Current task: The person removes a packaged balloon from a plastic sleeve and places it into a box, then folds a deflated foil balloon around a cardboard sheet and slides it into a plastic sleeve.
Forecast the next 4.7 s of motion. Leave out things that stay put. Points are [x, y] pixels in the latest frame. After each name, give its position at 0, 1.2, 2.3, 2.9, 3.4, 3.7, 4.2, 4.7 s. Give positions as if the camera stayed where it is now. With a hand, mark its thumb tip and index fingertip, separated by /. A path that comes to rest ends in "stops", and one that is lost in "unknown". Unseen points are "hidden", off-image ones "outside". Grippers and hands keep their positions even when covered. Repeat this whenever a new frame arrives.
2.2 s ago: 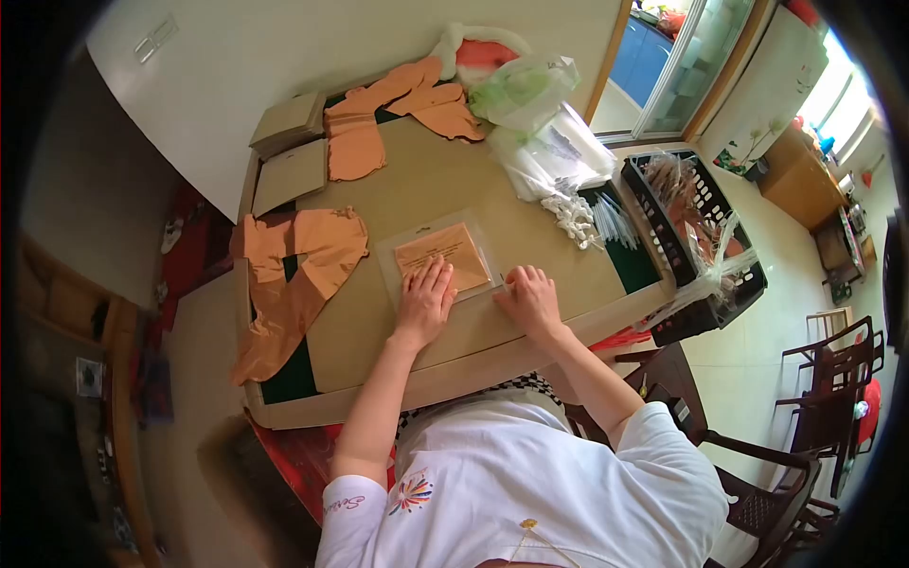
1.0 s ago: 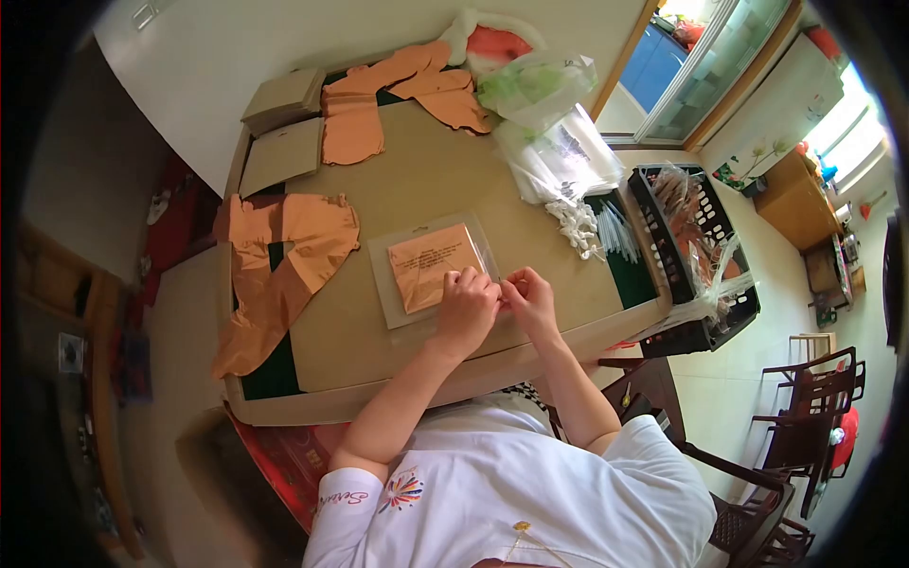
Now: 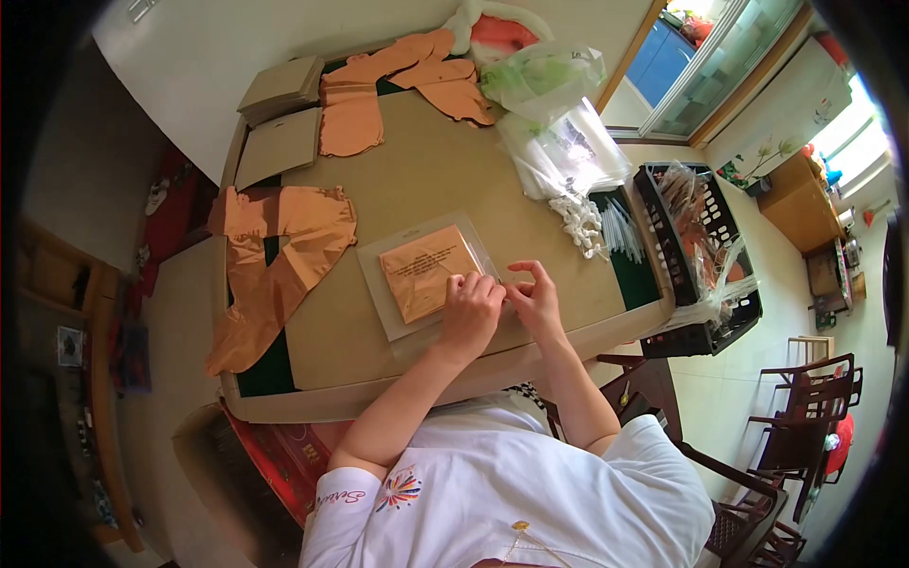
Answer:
packaged copper balloon in clear sleeve: [428, 273] [431, 274] [444, 267] [461, 253] stops
left hand: [501, 299]/[498, 298] [499, 307]/[496, 309] [426, 288]/[425, 290] [182, 295]/[185, 292] [202, 301]/[201, 296] [216, 276]/[208, 269] [221, 323]/[218, 321] [179, 281]/[178, 279]
right hand: [503, 285]/[511, 269] [500, 289]/[505, 272] [515, 290]/[513, 275] [514, 301]/[504, 297] [515, 327]/[503, 314] [513, 327]/[501, 312] [511, 330]/[499, 313] [514, 313]/[504, 301]

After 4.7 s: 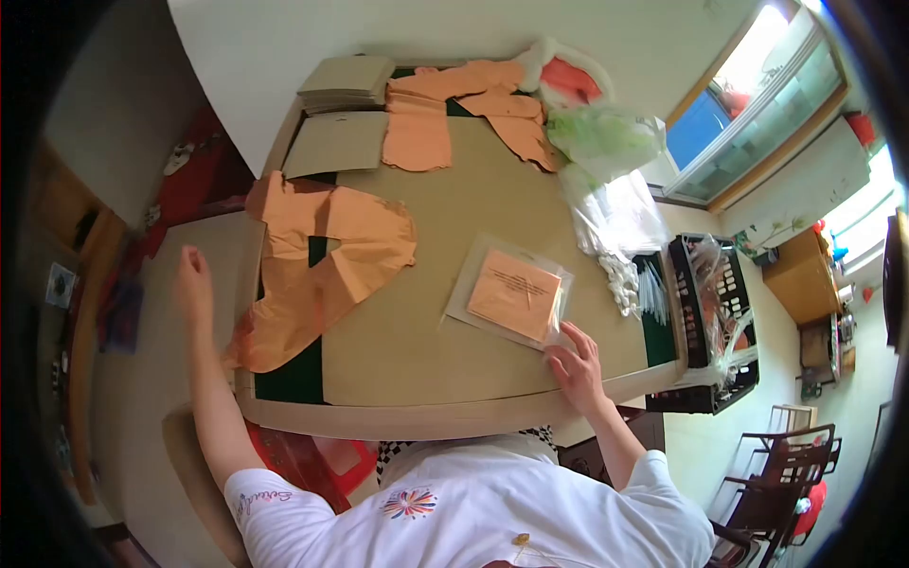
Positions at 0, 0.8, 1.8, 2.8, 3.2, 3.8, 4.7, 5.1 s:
packaged copper balloon in clear sleeve: [513, 294] [496, 308] [500, 307] [500, 307] [506, 290] [415, 344] hidden hidden
left hand: [206, 260]/[204, 257] [461, 376]/[464, 358] [449, 348]/[450, 341] [448, 349]/[453, 342] [425, 342]/[425, 329] [373, 369]/[376, 347] [236, 488]/[240, 482] [264, 485]/[264, 483]
right hand: [559, 359]/[554, 347] [548, 349]/[550, 343] [564, 334]/[561, 316] [568, 238]/[573, 224] [567, 254]/[566, 249] [519, 312]/[516, 289] [531, 309]/[522, 304] [524, 314]/[516, 309]

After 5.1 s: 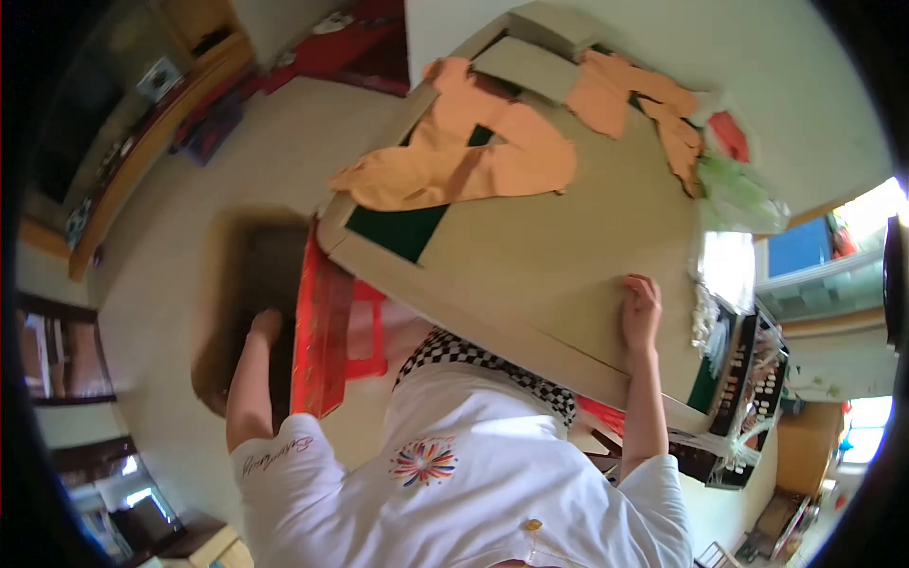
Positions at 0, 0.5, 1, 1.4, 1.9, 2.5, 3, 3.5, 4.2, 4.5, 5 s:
copper foil letter balloon with triangular hole: [480, 155] [480, 155] [482, 157] [488, 154] [494, 142] [557, 147] [586, 236] [583, 234] [599, 223] [604, 225] [624, 229]
left hand: [274, 328]/[274, 326] [319, 218]/[319, 216] [520, 200]/[528, 177] [519, 187]/[517, 180] [537, 154]/[539, 144] [521, 177]/[511, 157] [571, 172]/[574, 176] [549, 183]/[539, 161] [566, 182]/[576, 154] [590, 191]/[594, 168] [655, 188]/[660, 169]
right hand: [631, 289]/[627, 280] [574, 167]/[572, 159] [509, 89]/[505, 82] [540, 109]/[534, 103] [545, 131]/[533, 119] [687, 124]/[688, 102] [619, 335]/[616, 305] [632, 251]/[644, 231] [656, 246]/[666, 227] [668, 219]/[674, 205] [674, 156]/[680, 159]

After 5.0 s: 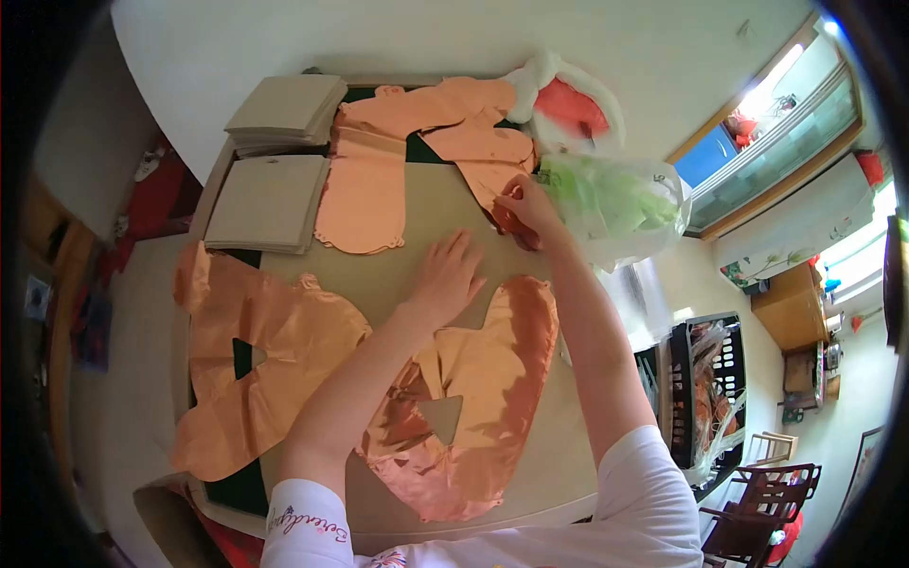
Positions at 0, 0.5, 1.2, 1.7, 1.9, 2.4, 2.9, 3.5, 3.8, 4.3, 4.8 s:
copper foil letter balloon with triangular hole: [447, 369] [447, 369] [447, 369] [388, 377] [375, 372] [376, 366] [375, 378] [375, 368] [353, 345] [379, 368] [362, 356]
angular copper foil letter balloon: [490, 163] [494, 167] [558, 161] [439, 350] [431, 362] [438, 364] [434, 372] [442, 357] [424, 361] [451, 362] [446, 370]
left hand: [478, 280]/[476, 246] [506, 245]/[494, 213] [501, 264]/[497, 228] [393, 426]/[387, 404] [388, 425]/[383, 401] [375, 420]/[374, 396] [353, 407]/[344, 381] [349, 405]/[341, 380] [349, 407]/[341, 381] [346, 406]/[339, 381] [387, 432]/[387, 407]
right hand: [498, 197]/[508, 195] [502, 180]/[509, 179] [570, 177]/[576, 172] [457, 454]/[458, 447] [438, 470]/[439, 462] [467, 420]/[465, 394] [465, 422]/[458, 402] [508, 379]/[520, 368] [472, 368]/[483, 367] [502, 398]/[512, 381] [484, 417]/[478, 392]

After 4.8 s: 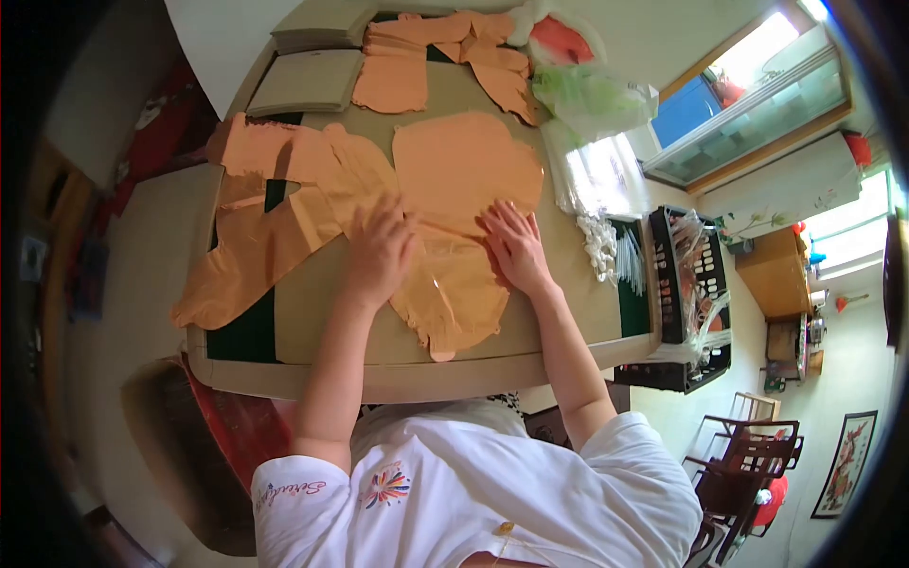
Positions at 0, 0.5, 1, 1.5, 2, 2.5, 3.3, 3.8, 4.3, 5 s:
copper foil letter balloon with triangular hole: [384, 199] [386, 229] [379, 218] stops
left hand: [409, 238]/[411, 213] [458, 274]/[461, 242] [419, 291]/[415, 250] [418, 288]/[412, 246] [428, 299]/[433, 266] [426, 298]/[433, 260] [432, 309]/[439, 272] [428, 301]/[426, 254] [427, 299]/[423, 256] [383, 114]/[384, 110]
right hand: [493, 237]/[488, 212] [500, 230]/[501, 204] [493, 215]/[499, 185] [461, 255]/[456, 224] [458, 268]/[450, 234] [510, 232]/[512, 203] unknown

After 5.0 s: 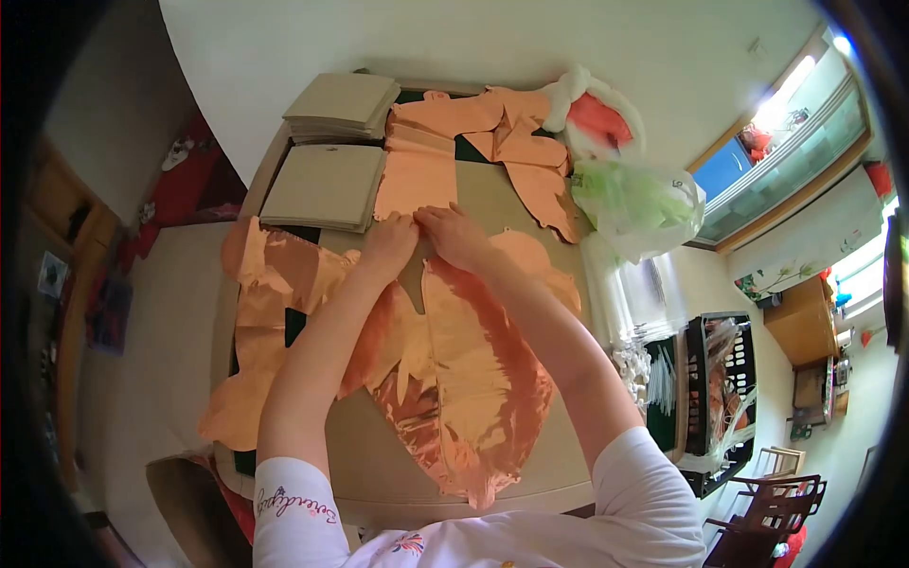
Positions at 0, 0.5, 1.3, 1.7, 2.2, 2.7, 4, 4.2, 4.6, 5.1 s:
long copper foil letter balloon: [420, 162] [421, 169] [422, 172] [422, 174] [423, 169] [443, 127] [653, 115] [603, 227] [582, 356] [589, 323]
left hand: [409, 236]/[409, 229] [408, 217]/[408, 216] [419, 229]/[419, 219] [421, 202]/[414, 203] [423, 191]/[418, 185] [431, 202]/[423, 175] [601, 209]/[536, 23] [631, 253]/[605, 146] [600, 530]/[547, 511] [610, 555]/[627, 460]
right hand: [426, 233]/[418, 216] [426, 219]/[422, 210] [453, 177]/[452, 181] [448, 179]/[450, 183] [438, 187]/[443, 184] [477, 129]/[477, 124] [834, 175]/[822, 116] [878, 264]/[872, 216] unknown

